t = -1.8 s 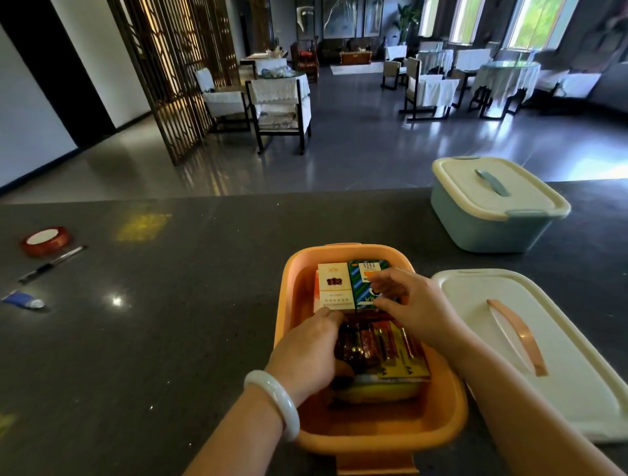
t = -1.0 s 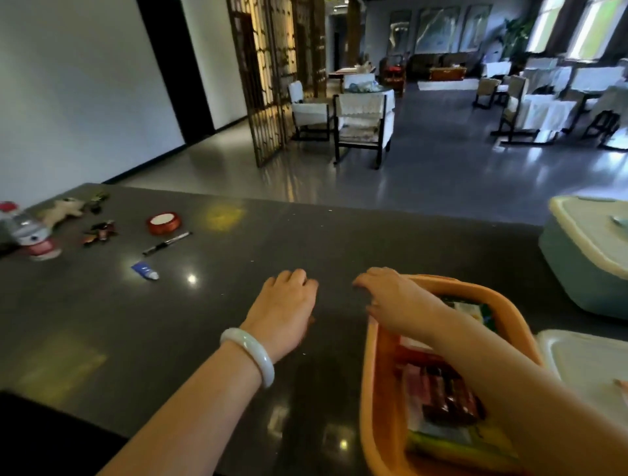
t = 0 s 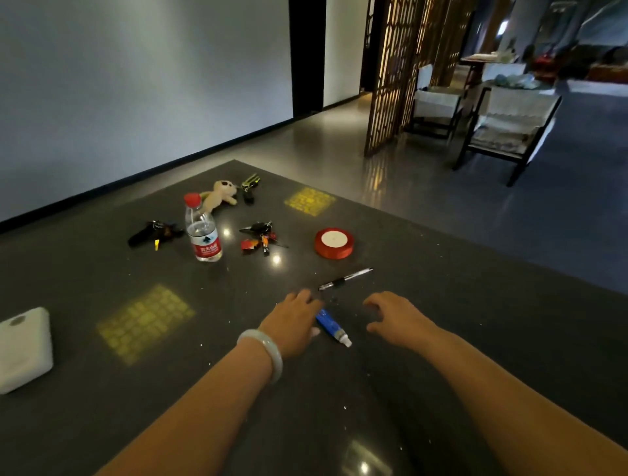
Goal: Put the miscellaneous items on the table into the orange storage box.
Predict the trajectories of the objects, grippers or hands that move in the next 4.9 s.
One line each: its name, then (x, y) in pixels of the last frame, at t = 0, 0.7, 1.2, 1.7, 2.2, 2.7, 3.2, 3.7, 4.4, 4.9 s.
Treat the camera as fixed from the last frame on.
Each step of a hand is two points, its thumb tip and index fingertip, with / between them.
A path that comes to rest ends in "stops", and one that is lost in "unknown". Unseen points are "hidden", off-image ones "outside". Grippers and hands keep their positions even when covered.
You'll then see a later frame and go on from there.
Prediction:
blue tube with white cap: (332, 327) (334, 323) (357, 351) (566, 423) outside outside outside outside outside outside
black and clear pen: (345, 279) (340, 285) (404, 318) outside hidden hidden hidden hidden hidden hidden
left hand: (319, 327)/(324, 299) (327, 321)/(333, 300) (351, 353)/(349, 342) (549, 429)/(548, 419) outside outside outside outside outside outside
right hand: (364, 326)/(361, 298) (334, 290)/(328, 276) (407, 329)/(408, 324) outside outside outside outside outside outside outside

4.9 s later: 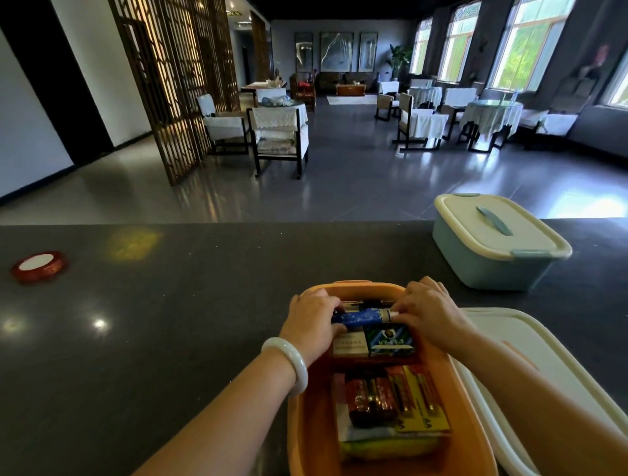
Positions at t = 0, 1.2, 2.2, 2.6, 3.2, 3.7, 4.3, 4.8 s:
red ribbon roll: (38, 266) (38, 266) (38, 266) (38, 266) (35, 268) (54, 330) (161, 315) (300, 312)
left hand: (347, 322)/(348, 305) (301, 299)/(298, 283) outside outside outside outside (134, 301)/(145, 303) (274, 300)/(278, 291)
right hand: (388, 312)/(387, 308) (335, 297)/(321, 282) (33, 319)/(37, 302) (7, 302)/(23, 270) (17, 282)/(37, 249) (13, 358)/(68, 304) (129, 338)/(173, 281) (277, 317)/(313, 265)

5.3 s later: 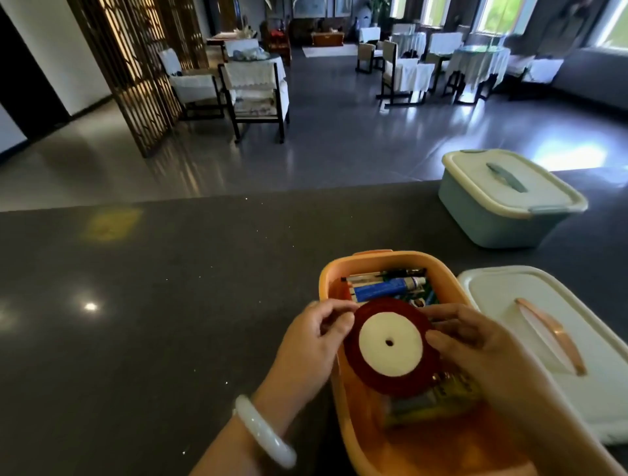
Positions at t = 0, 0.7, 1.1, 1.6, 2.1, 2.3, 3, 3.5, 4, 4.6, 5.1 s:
red ribbon roll: (391, 345) (354, 354) (345, 359) (344, 357) (344, 352) (338, 335) (337, 324) (335, 319) (333, 318) (339, 318) (339, 318)
left hand: (351, 312)/(359, 302) (333, 319)/(338, 320) (334, 319)/(337, 321) (332, 319)/(336, 319) (334, 319)/(339, 320) (334, 318)/(339, 321) (333, 319)/(338, 317) (333, 319)/(336, 317) (334, 319)/(337, 316) (336, 318)/(337, 323) (239, 331)/(225, 307)
right hand: (425, 334)/(420, 313) (352, 364)/(367, 327) (355, 372)/(354, 330) (363, 381)/(365, 339) (352, 368)/(351, 361) (355, 359)/(349, 335) (352, 360)/(351, 333) (347, 361)/(346, 328) (345, 354)/(342, 322) (353, 331)/(352, 302) (259, 318)/(241, 286)

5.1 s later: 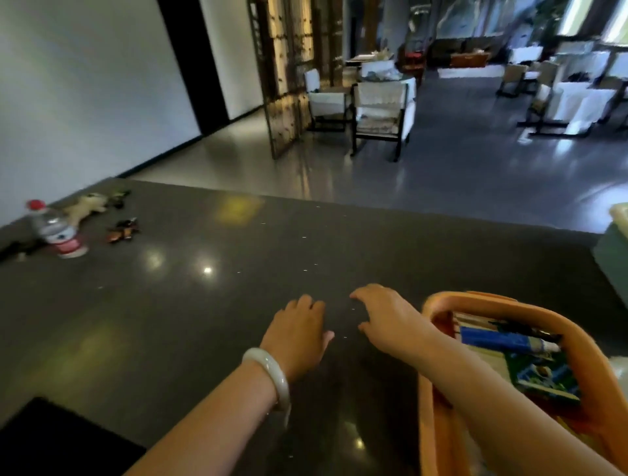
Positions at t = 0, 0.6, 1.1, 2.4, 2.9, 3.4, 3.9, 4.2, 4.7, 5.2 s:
water bottle with red cap: (59, 231) (59, 231) (59, 231) (97, 258) (204, 251) (417, 307) (565, 444) outside outside outside
left hand: (335, 328)/(326, 302) (145, 328)/(141, 303) (62, 307)/(41, 286) (69, 305)/(47, 286) (204, 286)/(192, 246) (398, 356)/(395, 301) outside/(527, 383) outside/(527, 419) outside/(525, 470) outside/(525, 470)
right hand: (356, 322)/(345, 288) (197, 318)/(185, 299) (84, 292)/(90, 257) (76, 266)/(94, 244) (178, 266)/(196, 236) (449, 331)/(448, 278) outside/(606, 409) outside/(586, 445) outside outside

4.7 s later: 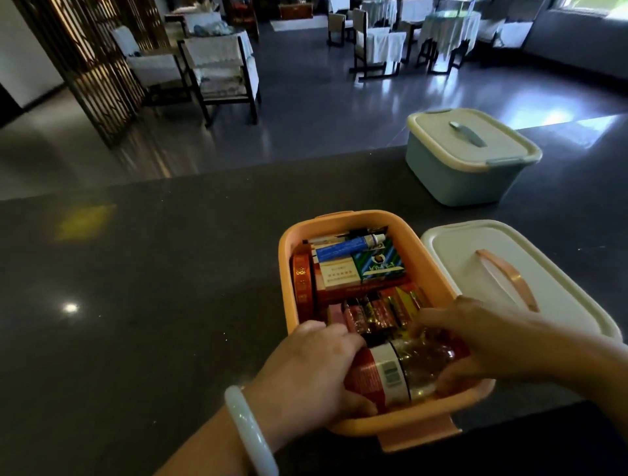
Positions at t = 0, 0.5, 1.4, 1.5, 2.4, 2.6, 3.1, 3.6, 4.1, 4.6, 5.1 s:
water bottle with red cap: (404, 368) (399, 376) (395, 382) (395, 382) (390, 386) (390, 386) (387, 387) (387, 382) stops
left hand: (383, 396)/(377, 339) (376, 396)/(377, 339) (363, 382)/(372, 344) (360, 380)/(370, 344) (349, 369)/(362, 347) (355, 370)/(362, 348) (351, 357)/(360, 341) (310, 308)/(316, 291) (61, 353)/(52, 325) outside outside
right hand: (430, 388)/(407, 348) (420, 391)/(400, 353) (406, 388)/(391, 352) (405, 392)/(396, 356) (396, 382)/(387, 355) (394, 381)/(384, 353) (392, 379)/(379, 351) (337, 321)/(334, 309) (119, 327)/(103, 311) outside outside

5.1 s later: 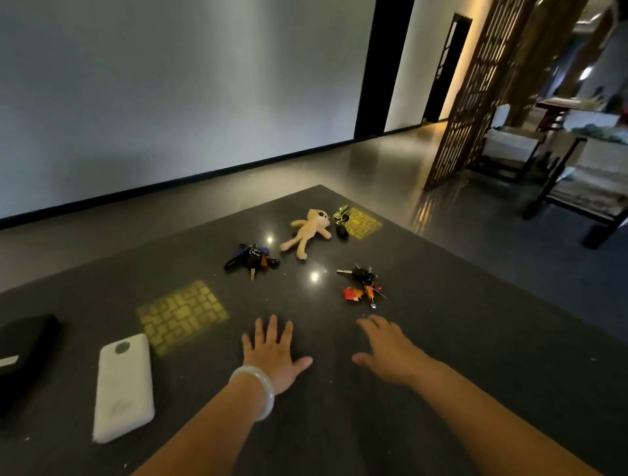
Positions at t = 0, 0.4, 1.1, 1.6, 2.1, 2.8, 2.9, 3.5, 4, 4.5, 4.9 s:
key bunch with red charm: (362, 285) (355, 280) (350, 304) (351, 314) (422, 411) hidden hidden hidden hidden hidden hidden
dark key bunch with blue tags and brown gourd charm: (252, 259) (252, 259) (254, 258) (273, 304) (373, 415) hidden hidden hidden hidden hidden hidden
left hand: (310, 355)/(289, 317) (312, 351)/(293, 312) (268, 270)/(255, 247) (275, 323)/(280, 292) (374, 413)/(370, 387) unknown
right hand: (352, 354)/(357, 314) (343, 290)/(355, 266) (336, 317)/(349, 295) (338, 324)/(347, 302) (424, 421)/(415, 388) unknown

